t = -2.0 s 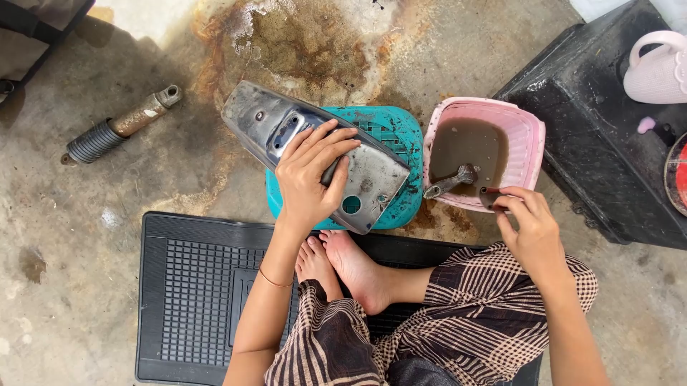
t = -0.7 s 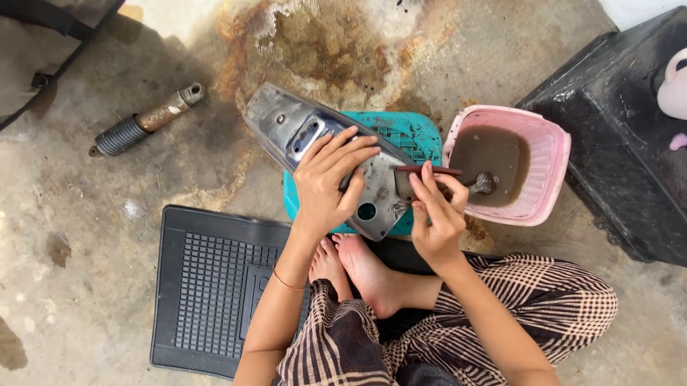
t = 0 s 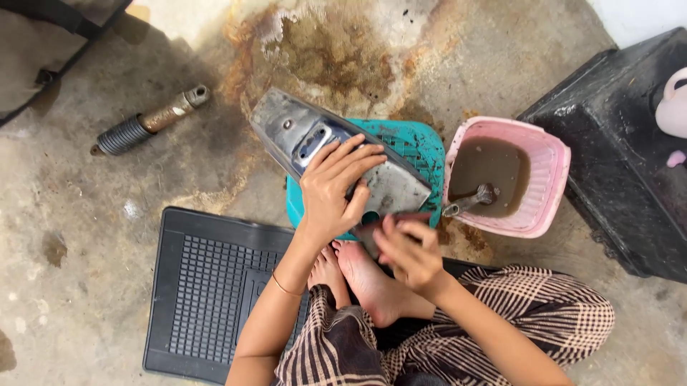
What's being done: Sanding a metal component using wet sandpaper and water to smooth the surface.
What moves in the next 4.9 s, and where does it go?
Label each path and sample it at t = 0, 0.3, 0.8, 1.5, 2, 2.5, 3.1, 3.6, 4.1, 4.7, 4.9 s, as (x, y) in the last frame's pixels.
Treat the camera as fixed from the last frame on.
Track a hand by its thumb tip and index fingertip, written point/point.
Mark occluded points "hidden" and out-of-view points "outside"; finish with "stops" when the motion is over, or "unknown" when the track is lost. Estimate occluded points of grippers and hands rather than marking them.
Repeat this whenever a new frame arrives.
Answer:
folded reddish-brown sandpaper: (382, 227) (381, 231) (410, 209) (381, 237) (407, 208) (422, 191) (416, 192) (382, 229) (417, 187) (427, 241) (417, 240)
right hand: (375, 254)/(374, 235) (375, 253)/(373, 238) (398, 229)/(393, 208) (373, 258)/(372, 242) (407, 223)/(402, 204) (418, 204)/(412, 187) (418, 209)/(413, 191) (373, 249)/(373, 233) (415, 208)/(411, 185) (446, 233)/(434, 232) (436, 233)/(424, 228)

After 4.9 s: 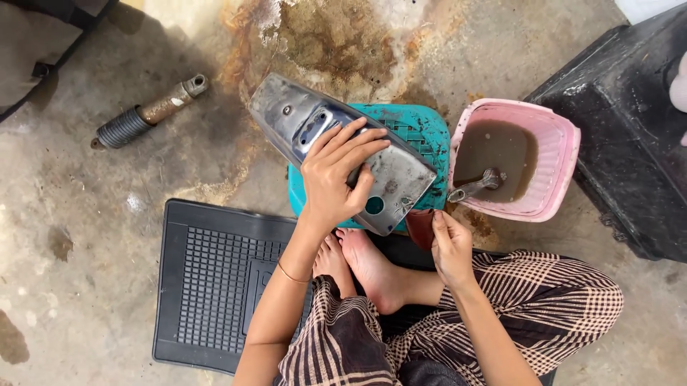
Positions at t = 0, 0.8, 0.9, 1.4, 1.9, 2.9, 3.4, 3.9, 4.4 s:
folded reddish-brown sandpaper: (422, 227) (421, 213) (421, 215) (414, 190) (426, 168) (387, 218) (404, 194) (417, 179) (424, 169)
right hand: (442, 219)/(429, 215) (440, 198)/(423, 206) (440, 201)/(423, 208) (405, 200)/(405, 194) (432, 188)/(420, 177) (383, 237)/(381, 230) (403, 211)/(394, 207) (414, 193)/(407, 190) (427, 184)/(417, 176)

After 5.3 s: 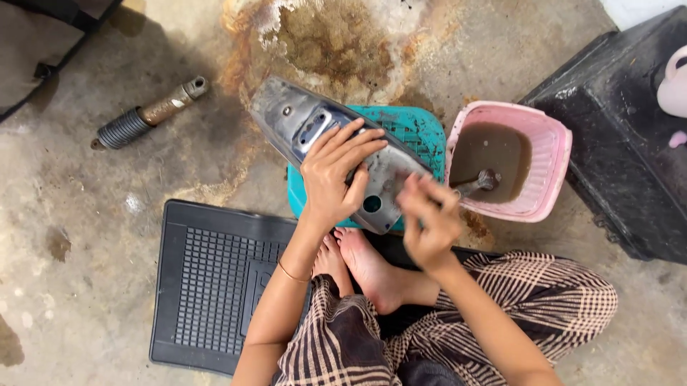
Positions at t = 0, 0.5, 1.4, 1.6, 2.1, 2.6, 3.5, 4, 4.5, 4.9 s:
folded reddish-brown sandpaper: (409, 186) (426, 168) (410, 184) (416, 180) (386, 205) (377, 216) (462, 190) (409, 196) (415, 191) (401, 192)
right hand: (407, 197)/(401, 195) (429, 186)/(418, 177) (409, 197)/(403, 195) (416, 189)/(410, 190) (387, 217)/(385, 217) (374, 233)/(373, 230) (476, 181)/(476, 171) (412, 197)/(414, 190) (420, 191)/(419, 185) (408, 189)/(407, 189)

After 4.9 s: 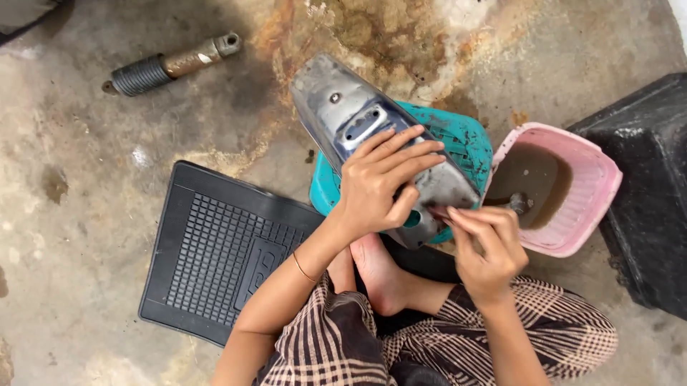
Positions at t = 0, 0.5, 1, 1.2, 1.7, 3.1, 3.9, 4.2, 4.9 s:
folded reddish-brown sandpaper: (442, 213) (450, 219) (447, 214) (447, 211) (461, 214) (432, 223) (426, 226) (429, 221) (430, 215)
right hand: (451, 212)/(451, 212) (459, 220)/(457, 216) (454, 216)/(454, 212) (453, 214)/(454, 209) (463, 215)/(469, 211) (433, 223)/(434, 231) (426, 229)/(428, 235) (428, 228)/(433, 231) (433, 221)/(435, 223)

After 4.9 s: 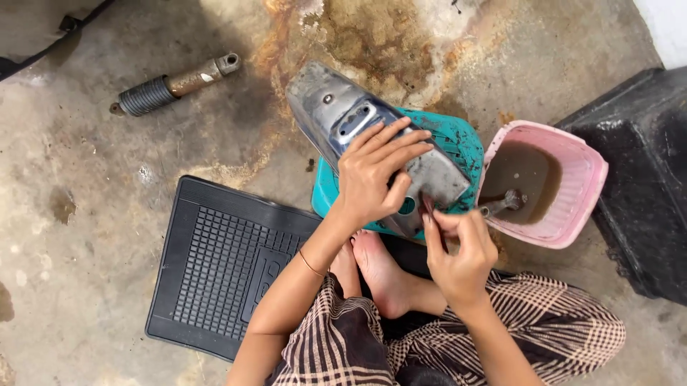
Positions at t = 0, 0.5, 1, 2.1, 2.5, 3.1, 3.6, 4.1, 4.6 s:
folded reddish-brown sandpaper: (429, 209) (436, 188) (434, 195) (430, 205) (444, 192) (442, 194) (466, 176) (443, 198) (447, 196)
right hand: (432, 214)/(434, 216) (437, 189)/(440, 194) (435, 197)/(438, 199) (431, 212)/(434, 219) (448, 200)/(448, 206) (443, 202)/(444, 209) (465, 183)/(469, 191) (445, 204)/(448, 209) (447, 202)/(454, 202)

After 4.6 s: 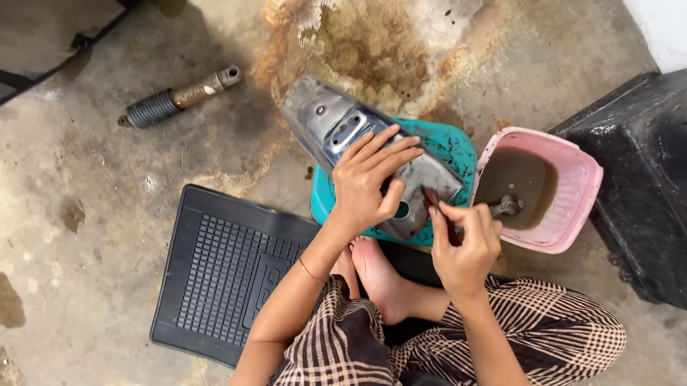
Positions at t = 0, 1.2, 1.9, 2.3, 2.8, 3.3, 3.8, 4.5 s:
right hand: (435, 207)/(442, 207) (433, 191)/(441, 190) (429, 207)/(434, 208) (440, 206)/(441, 206) (434, 207)/(438, 210) (435, 200)/(435, 203) (435, 202)/(437, 204) (432, 209)/(434, 208)

